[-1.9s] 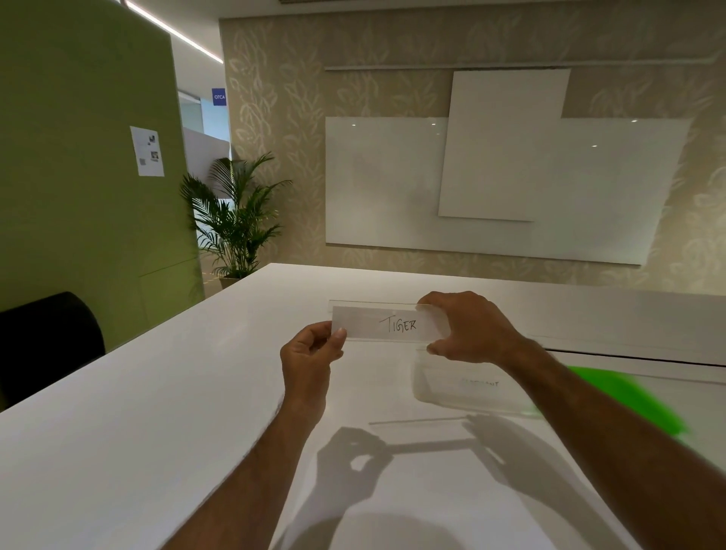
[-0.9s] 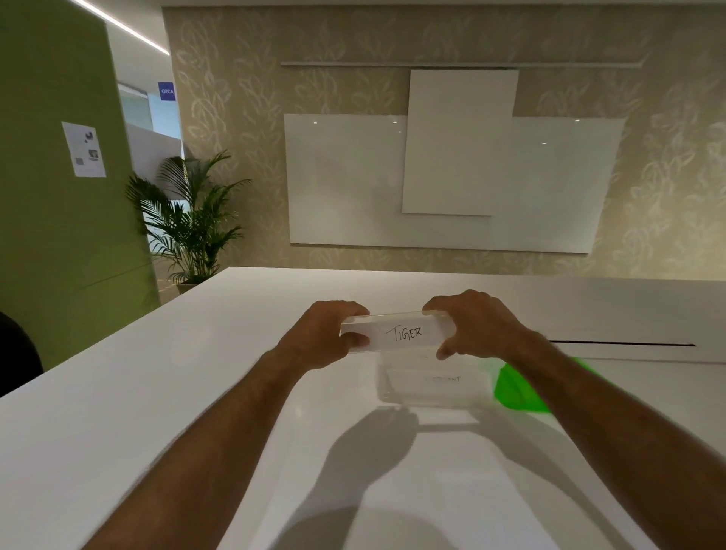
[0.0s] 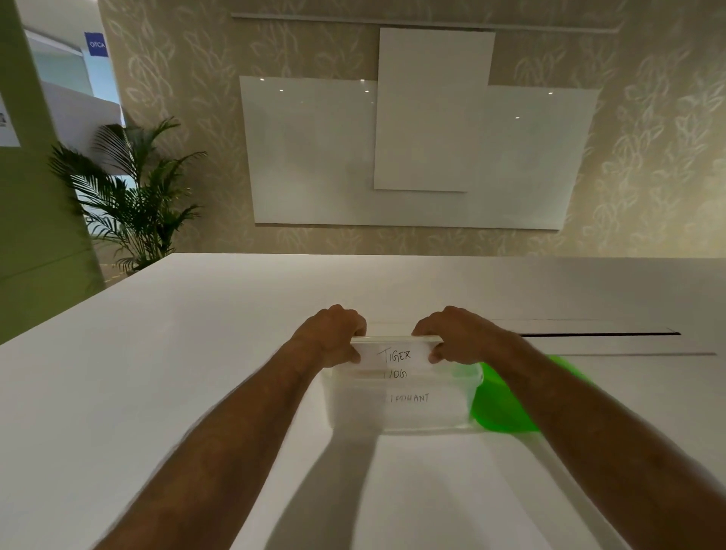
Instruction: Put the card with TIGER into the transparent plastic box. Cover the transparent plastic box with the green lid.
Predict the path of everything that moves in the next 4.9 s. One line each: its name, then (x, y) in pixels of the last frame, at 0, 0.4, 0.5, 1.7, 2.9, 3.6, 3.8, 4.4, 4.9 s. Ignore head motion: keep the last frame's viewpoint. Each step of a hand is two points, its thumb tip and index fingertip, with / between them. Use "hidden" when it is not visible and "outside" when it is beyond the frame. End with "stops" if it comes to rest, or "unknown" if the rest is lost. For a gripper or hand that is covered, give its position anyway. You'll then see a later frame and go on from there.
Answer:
TIGER card in clear holder: (395, 355) (395, 367) (395, 368) (334, 498) stops
transparent plastic box: (402, 388) (402, 388) (402, 388) (401, 380) (360, 463) (331, 532) (331, 532) (322, 537) (322, 537)
left hand: (356, 360)/(357, 340) (354, 373)/(357, 351) (354, 374)/(356, 353) (312, 331)/(354, 339) (219, 407)/(278, 391) (163, 476)/(246, 444) (164, 474)/(243, 445) (283, 497)/(258, 384) (452, 440)/(403, 343)
right hand: (433, 360)/(414, 337) (433, 363)/(411, 348) (433, 363)/(411, 350) (481, 326)/(436, 338) (487, 395)/(437, 387) (475, 452)/(410, 439) (472, 455)/(410, 439) (441, 457)/(461, 379) (514, 429)/(536, 354)

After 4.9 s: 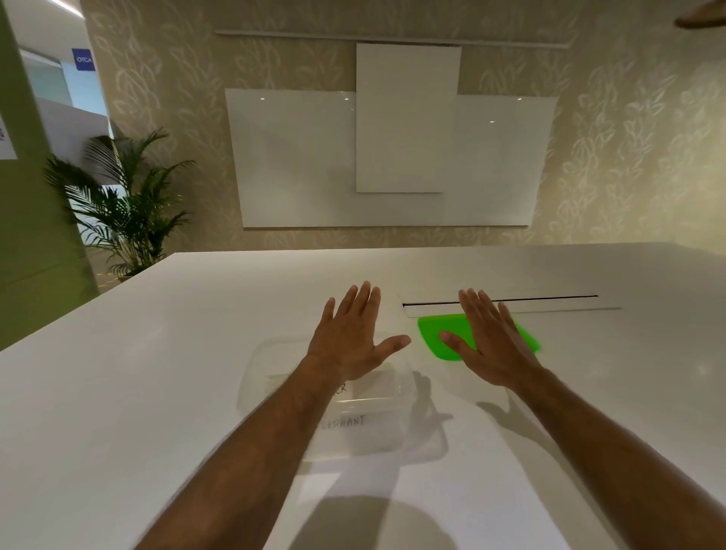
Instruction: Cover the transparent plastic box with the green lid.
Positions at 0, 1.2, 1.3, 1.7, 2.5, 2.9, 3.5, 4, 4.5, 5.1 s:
green plastic lid: (474, 337) (474, 337) (481, 334) (479, 336) (521, 327) (524, 330) (476, 365) (412, 311) (355, 275) (339, 322)
left hand: (404, 336)/(375, 286) (487, 336)/(427, 326) (483, 336)/(425, 331) (484, 336)/(426, 335) (497, 291)/(439, 285) (463, 288)/(457, 289) (460, 288)/(454, 298) (366, 276)/(359, 274) (321, 292)/(310, 281) (266, 300)/(271, 301)
right hand: (445, 334)/(464, 292) (530, 341)/(546, 328) (537, 354)/(537, 338) (541, 361)/(532, 337) (576, 300)/(585, 291) (571, 279)/(576, 274) (469, 278)/(460, 264) (415, 272)/(438, 246) (409, 285)/(420, 271) (391, 308)/(399, 303)

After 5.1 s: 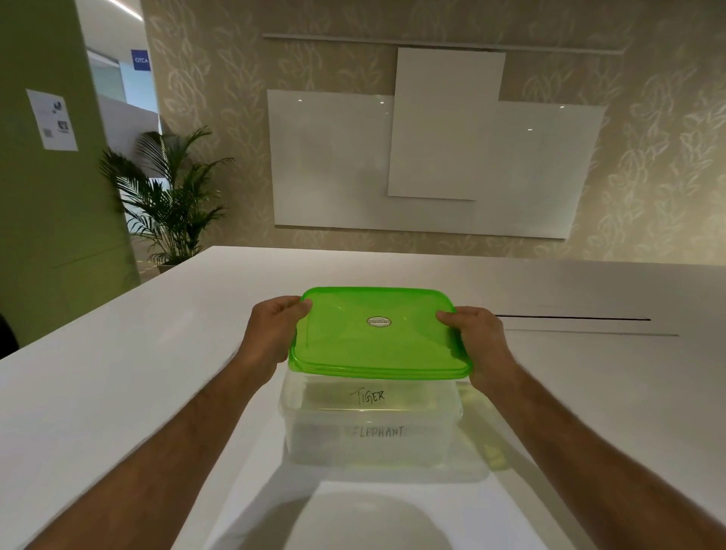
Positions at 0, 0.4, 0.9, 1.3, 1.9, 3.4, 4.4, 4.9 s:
green plastic lid: (379, 328) (373, 347) (370, 368) stops
left hand: (311, 301)/(316, 302) (303, 323)/(308, 333) (299, 340)/(305, 346) (299, 342)/(305, 348) (301, 343)/(306, 350) (309, 331)/(301, 347) (310, 332)/(303, 349) (305, 344)/(295, 360)
right hand: (436, 318)/(443, 313) (430, 325)/(431, 319) (426, 347)/(425, 335) (424, 350)/(422, 341) (423, 353)/(427, 345) (423, 335)/(424, 355) (426, 338)/(429, 351) (429, 343)/(432, 368)

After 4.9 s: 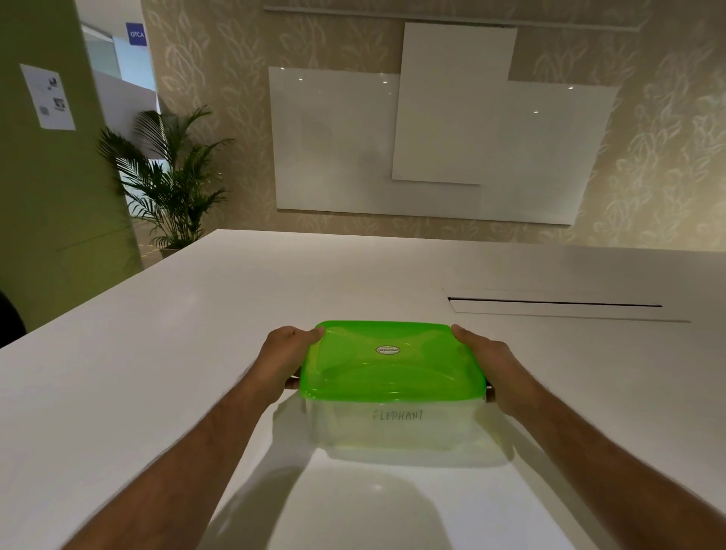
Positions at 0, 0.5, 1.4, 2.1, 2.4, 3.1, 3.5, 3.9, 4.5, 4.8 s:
left hand: (323, 328)/(313, 344) (326, 373)/(319, 376) (325, 376)/(312, 379) (323, 376)/(312, 378) (325, 375)/(313, 378) (325, 375)/(314, 381) (325, 374)/(312, 380) (328, 370)/(300, 335) (377, 350)/(365, 323) (378, 352)/(366, 324)
right hand: (449, 327)/(450, 352) (463, 377)/(460, 391) (458, 379)/(451, 384) (460, 390)/(450, 382) (460, 390)/(450, 380) (463, 387)/(453, 386) (466, 384)/(454, 384) (464, 345)/(478, 353) (389, 357)/(404, 325) (388, 359)/(402, 328)

